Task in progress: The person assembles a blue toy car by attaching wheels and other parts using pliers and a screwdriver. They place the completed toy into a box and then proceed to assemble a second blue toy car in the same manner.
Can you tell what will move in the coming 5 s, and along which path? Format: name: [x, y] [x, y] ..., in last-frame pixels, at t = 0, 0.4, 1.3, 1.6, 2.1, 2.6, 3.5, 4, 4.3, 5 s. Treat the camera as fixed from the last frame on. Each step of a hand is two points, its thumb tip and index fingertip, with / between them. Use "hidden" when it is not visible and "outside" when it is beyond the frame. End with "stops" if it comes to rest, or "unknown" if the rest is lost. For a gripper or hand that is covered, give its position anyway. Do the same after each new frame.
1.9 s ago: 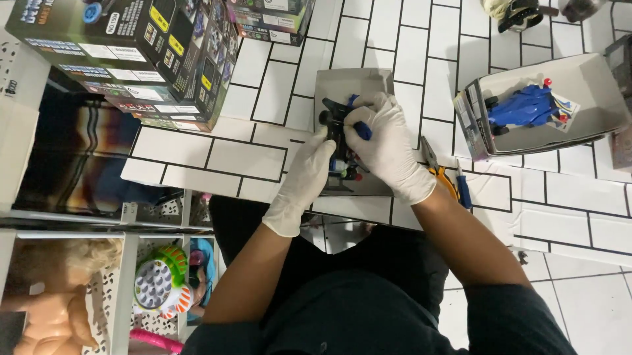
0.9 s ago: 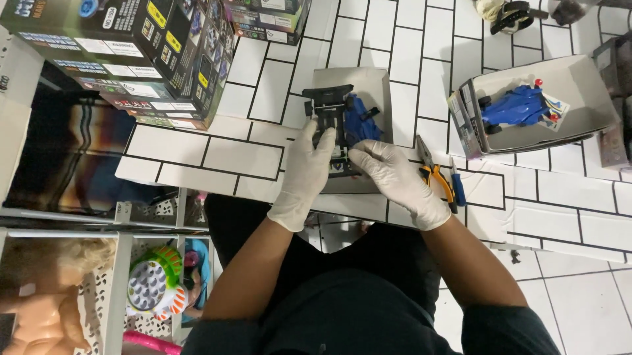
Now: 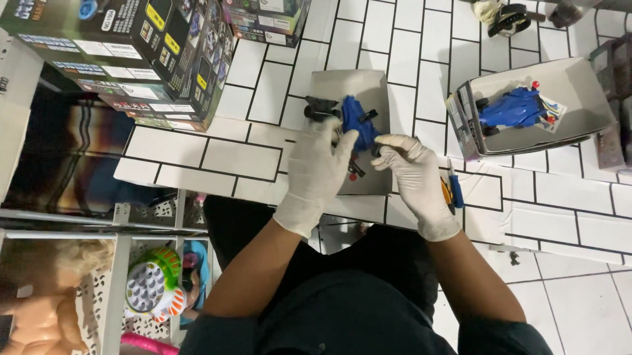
black toy car chassis: [321, 122] [324, 126] [324, 126] [324, 126] [324, 126] [324, 126] [321, 131] [329, 127] [323, 120] [356, 139]
small black toy tire: [377, 151] hidden hidden hidden [390, 153] [383, 155] hidden hidden hidden [377, 186]
small black toy wheel: [340, 110] [337, 114] [337, 114] [337, 114] [337, 114] [337, 114] [334, 113] [328, 102] [324, 93] hidden
left hand: [360, 131]/[340, 124] [379, 145]/[377, 154] [375, 140]/[378, 146] [371, 134]/[372, 144] [376, 138]/[374, 150] [375, 143]/[370, 138] [311, 142]/[308, 137] [312, 131]/[307, 134] [349, 121]/[340, 125] [333, 147]/[349, 136]
right hand: [381, 147]/[375, 141] [377, 155]/[373, 146] [373, 146]/[376, 143] [370, 143]/[371, 140] [376, 152]/[376, 145] [389, 155]/[383, 147] [325, 169]/[325, 147] [327, 162]/[325, 145] [344, 164]/[334, 151] [390, 139]/[395, 132]

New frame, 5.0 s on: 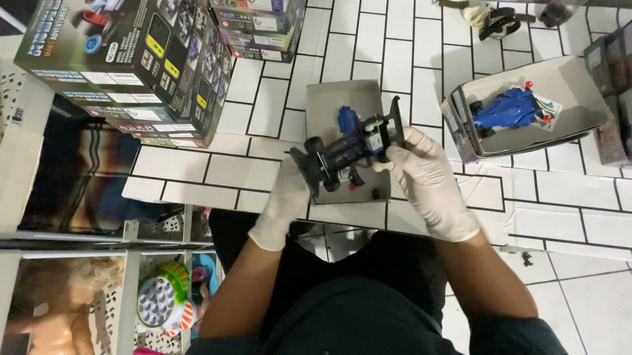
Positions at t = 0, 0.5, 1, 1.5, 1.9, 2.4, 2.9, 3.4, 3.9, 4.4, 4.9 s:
black toy car chassis: [348, 150] [345, 172] [319, 158] [329, 185] [323, 192] [322, 163] [316, 183] stops
small black toy wheel: [382, 156] [396, 151] [408, 148] [383, 149] [379, 147] [374, 145] [369, 144] [351, 136] [343, 134] [334, 132] hidden
thin metal axle: hidden hidden [386, 141] [373, 169] [363, 189] [368, 168] [361, 170] [357, 154] [357, 150] hidden hidden
left hand: [328, 158]/[342, 146] [360, 157]/[352, 134] [320, 138]/[323, 130] [361, 171]/[352, 151] [351, 178]/[349, 160] [324, 150]/[317, 130] [370, 154]/[366, 127] [360, 141]/[357, 128] [343, 130]/[349, 118] [339, 137]/[343, 114] [374, 154]/[374, 147]
right hand: [382, 148]/[386, 141] [361, 167]/[363, 147] [387, 150]/[388, 146] [359, 148]/[355, 136] [345, 161]/[356, 164] [380, 161]/[359, 142] [370, 149]/[356, 128] [359, 161]/[356, 175] [361, 155]/[353, 165] [366, 158]/[358, 148] [368, 157]/[366, 148]

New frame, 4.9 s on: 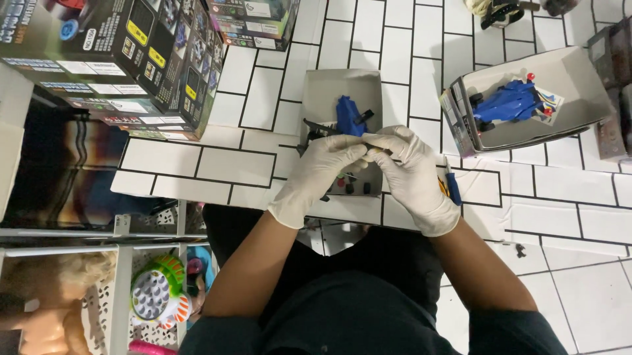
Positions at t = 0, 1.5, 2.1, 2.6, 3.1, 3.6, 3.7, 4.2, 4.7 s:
black toy car chassis: [316, 135] [316, 135] [316, 135] [312, 161] [310, 164] [313, 163] [312, 160] [310, 130] [310, 130]
orange-handled needle-nose pliers: [441, 184] [441, 184] [441, 184] [441, 184] [441, 184] [441, 184] [441, 184] [431, 174] [426, 168]
small black toy wheel: hidden [352, 118] [320, 94] [325, 113] stops
left hand: [370, 149]/[370, 141] [346, 112]/[346, 113] [335, 93]/[326, 87] [309, 157]/[297, 143] [308, 167]/[296, 153] [308, 161]/[300, 147] [307, 163]/[299, 151] [350, 137]/[345, 127] [353, 145]/[351, 131]
right hand: [364, 151]/[362, 142] [358, 120]/[353, 114] [373, 100]/[367, 94] [318, 149]/[314, 138] [310, 142]/[322, 140] [301, 148]/[313, 139] [304, 139]/[313, 133] [345, 132]/[341, 122] [412, 188]/[437, 168]

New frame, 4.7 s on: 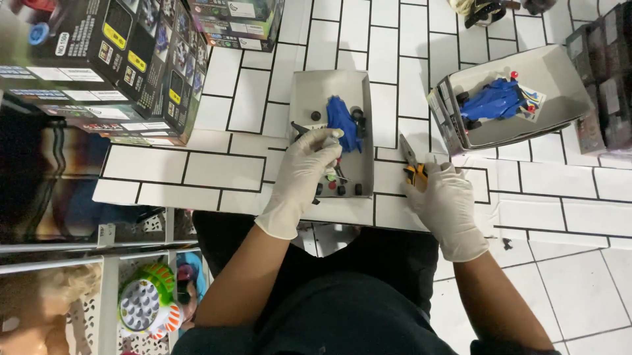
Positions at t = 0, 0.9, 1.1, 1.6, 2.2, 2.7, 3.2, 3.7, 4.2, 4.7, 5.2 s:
black toy car chassis: [300, 133] [300, 133] [300, 133] [300, 133] [300, 133] [300, 133] [300, 133] [300, 133] [300, 133] [303, 162] [304, 153]
orange-handled needle-nose pliers: [416, 169] [370, 170] [372, 166] [352, 170] [351, 151] [364, 162] [343, 167] [348, 154] [407, 161] [399, 164] [391, 165]
left hand: [343, 148]/[340, 134] [337, 149]/[339, 127] [337, 149]/[340, 128] [329, 130]/[326, 108] [339, 132]/[336, 117] [325, 132]/[331, 122] [317, 122]/[320, 111] [315, 108]/[320, 105] [310, 86]/[310, 97] [300, 167]/[285, 157] [294, 165]/[290, 153]
right hand: [402, 187]/[426, 168] [386, 184]/[365, 155] [386, 177]/[360, 152] [357, 183]/[347, 150] [352, 165]/[349, 135] [375, 179]/[357, 152] [350, 182]/[341, 152] [351, 166]/[345, 140] [407, 175]/[409, 150] [398, 178]/[405, 158] [379, 177]/[384, 160]

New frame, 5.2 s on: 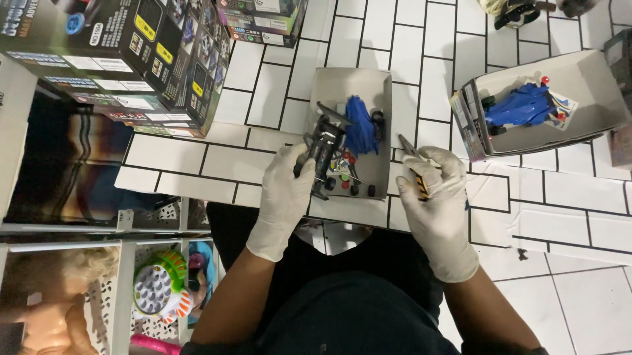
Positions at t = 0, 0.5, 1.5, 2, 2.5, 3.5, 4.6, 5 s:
black toy car chassis: [324, 150] [336, 160] [322, 158] [329, 157] [311, 143] [321, 149] stops
orange-handled needle-nose pliers: [417, 168] [416, 175] [414, 197] stops
small black toy wheel: hidden hidden [341, 119] [352, 119] [328, 109] [340, 116] [338, 121] [337, 122]
left hand: [313, 162]/[309, 149] [263, 117]/[305, 107] [298, 113]/[333, 120] [293, 128]/[319, 132] [283, 116]/[295, 119] [288, 120]/[319, 135] [295, 119]/[310, 130] [302, 114]/[311, 119]
right hand: [399, 179]/[405, 161] [370, 153]/[372, 135] [357, 180]/[346, 157] [349, 179]/[344, 171] [348, 160]/[340, 139] [328, 171]/[324, 160] [331, 170]/[333, 165] [342, 161]/[342, 157]

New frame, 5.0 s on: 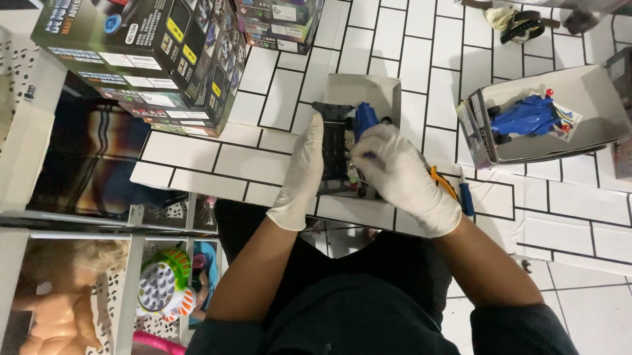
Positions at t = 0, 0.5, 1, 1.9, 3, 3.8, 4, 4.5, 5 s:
black toy car chassis: [334, 147] [347, 147] [313, 139] [330, 129] [330, 129] [322, 158] [325, 158] [330, 158] [340, 144]
small black toy wheel: [350, 123] [375, 120] [414, 121] hidden hidden hidden hidden hidden hidden
left hand: [318, 113]/[324, 120] [349, 123]/[343, 112] [317, 114]/[313, 113] [388, 138]/[384, 145] [368, 100]/[362, 96] [323, 154]/[312, 134] [326, 152]/[310, 130] [325, 138]/[320, 136] [340, 132]/[326, 119]
right hand: [352, 162]/[352, 158] [364, 125]/[359, 126] [403, 128]/[404, 116] [379, 143]/[377, 137] [387, 112]/[381, 107] [304, 133]/[313, 123] [305, 140]/[313, 126] [307, 137]/[312, 124] [324, 129]/[322, 115]

